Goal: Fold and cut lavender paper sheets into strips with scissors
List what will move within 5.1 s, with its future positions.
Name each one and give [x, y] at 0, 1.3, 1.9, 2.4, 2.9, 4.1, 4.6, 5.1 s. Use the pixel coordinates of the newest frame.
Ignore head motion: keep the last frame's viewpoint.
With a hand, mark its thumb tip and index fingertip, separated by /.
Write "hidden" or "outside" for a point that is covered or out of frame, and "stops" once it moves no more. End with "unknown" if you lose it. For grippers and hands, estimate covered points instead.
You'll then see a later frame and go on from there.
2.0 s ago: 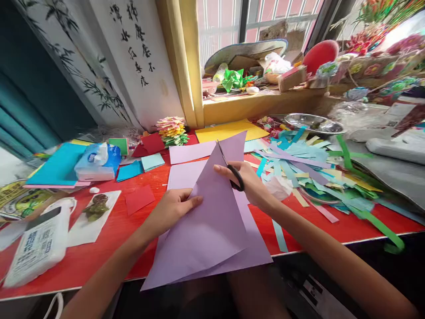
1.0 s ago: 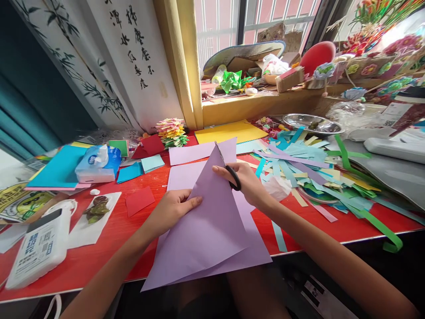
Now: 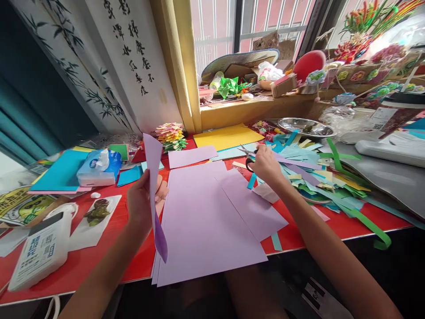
black-handled scissors: [250, 157] [256, 165] stops
creased lavender paper sheet: [155, 191] [160, 184] [169, 186] [176, 187] [186, 191] [193, 167] [203, 170] [207, 177]
wide lavender paper strip: [254, 204] [250, 201] [203, 172] [210, 176] stops
right hand: [253, 162]/[256, 150] [233, 173]/[235, 170] [226, 169]/[229, 166] [218, 166]/[223, 168] [217, 177]/[207, 178] [223, 168]/[221, 170] [227, 165]/[225, 162] [233, 163]/[231, 164]

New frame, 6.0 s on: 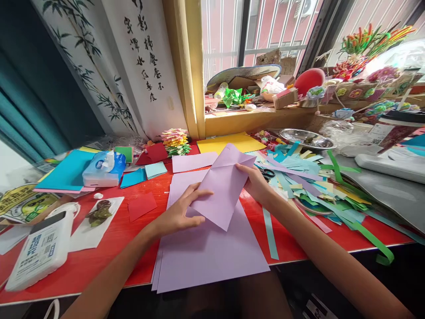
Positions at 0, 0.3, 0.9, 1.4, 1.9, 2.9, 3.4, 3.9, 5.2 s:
creased lavender paper sheet: [222, 186] [224, 221] [226, 223] [227, 224] [228, 227] [229, 228] [229, 227] [230, 227] [216, 226]
left hand: [200, 215]/[211, 193] [199, 178]/[197, 166] [201, 185]/[197, 173] [201, 185]/[199, 173] [199, 184]/[197, 179] [198, 184]/[195, 189] [197, 183]/[196, 185] [194, 182]/[196, 182] [187, 176]/[178, 172]
right hand: [234, 165]/[233, 163] [222, 180]/[217, 175] [221, 176]/[220, 182] [222, 175]/[221, 182] [221, 176]/[222, 185] [222, 175]/[222, 185] [225, 173]/[223, 181] [227, 172]/[223, 179] [188, 172]/[186, 174]

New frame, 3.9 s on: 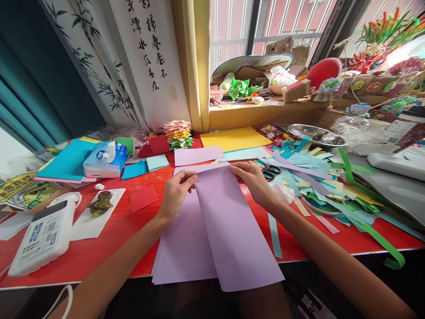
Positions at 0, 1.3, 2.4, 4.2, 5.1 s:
creased lavender paper sheet: [234, 224] [219, 222] [219, 190] [185, 176] [207, 183]
left hand: [197, 176]/[199, 176] [190, 169]/[181, 166] [203, 179]/[197, 171] [187, 173]/[190, 192] [210, 188]/[207, 210]
right hand: [232, 167]/[227, 174] [191, 166]/[189, 168] [200, 133]/[200, 141] [184, 203]/[186, 201] [212, 199]/[207, 219]

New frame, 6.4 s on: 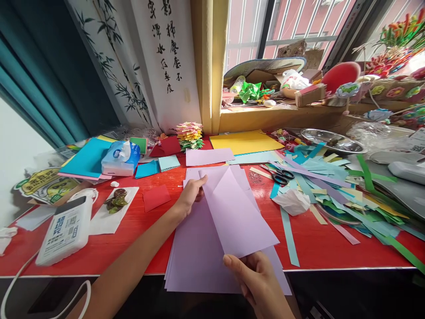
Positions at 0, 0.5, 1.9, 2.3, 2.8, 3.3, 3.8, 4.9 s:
creased lavender paper sheet: [237, 214] [253, 232] [234, 234] [222, 236] [229, 224] [235, 214] [208, 250] [224, 240]
left hand: [211, 177]/[199, 191] [211, 175]/[205, 190] [212, 180]/[210, 188] [219, 185]/[213, 192] [227, 194]/[220, 200] [222, 221]/[214, 227] [224, 190]/[223, 193] [222, 196]/[221, 197]
right hand: [224, 251]/[243, 274] [275, 283]/[256, 246] [233, 180]/[230, 184] [229, 185]/[228, 188] [243, 173]/[238, 176] [250, 169]/[246, 173] [227, 189]/[226, 192] [237, 179]/[235, 182]

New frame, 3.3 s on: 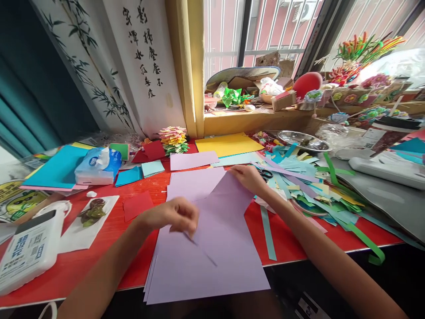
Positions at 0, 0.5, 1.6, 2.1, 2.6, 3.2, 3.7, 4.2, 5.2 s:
creased lavender paper sheet: [219, 215] [190, 254] [206, 243] [218, 208] [223, 188] [217, 198] [230, 245] [231, 244] [207, 217]
left hand: [200, 224]/[193, 231] [205, 193]/[205, 196] [204, 199]/[204, 200] [204, 198]/[202, 200] [189, 189]/[186, 193] [187, 177]/[189, 182] [207, 197]/[206, 197] [205, 193]/[206, 198] [182, 176]/[182, 180]
right hand: [232, 171]/[228, 175] [209, 191]/[208, 195] [218, 181]/[217, 184] [238, 163]/[236, 165] [254, 154]/[252, 157] [243, 166]/[241, 174] [209, 194]/[209, 198] [209, 194]/[207, 200] [212, 196]/[210, 202]

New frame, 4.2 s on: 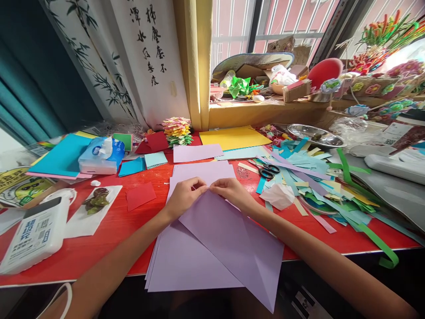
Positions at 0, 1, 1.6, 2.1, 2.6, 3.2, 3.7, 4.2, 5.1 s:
creased lavender paper sheet: [232, 239] [209, 210] [198, 202] [187, 189] [215, 227] [238, 245] [237, 243] [230, 233] [188, 192]
left hand: [208, 186]/[209, 191] [185, 167]/[185, 172] [172, 162]/[174, 166] [152, 154]/[155, 156] [190, 169]/[189, 171] [212, 190]/[214, 191] [209, 188]/[211, 192] [204, 184]/[205, 188] [156, 156]/[159, 157]
right hand: [212, 188]/[209, 193] [215, 189]/[212, 195] [216, 188]/[216, 194] [223, 183]/[222, 187] [219, 176]/[216, 181] [211, 191]/[211, 196] [213, 188]/[210, 192] [214, 188]/[211, 193] [220, 187]/[218, 191]

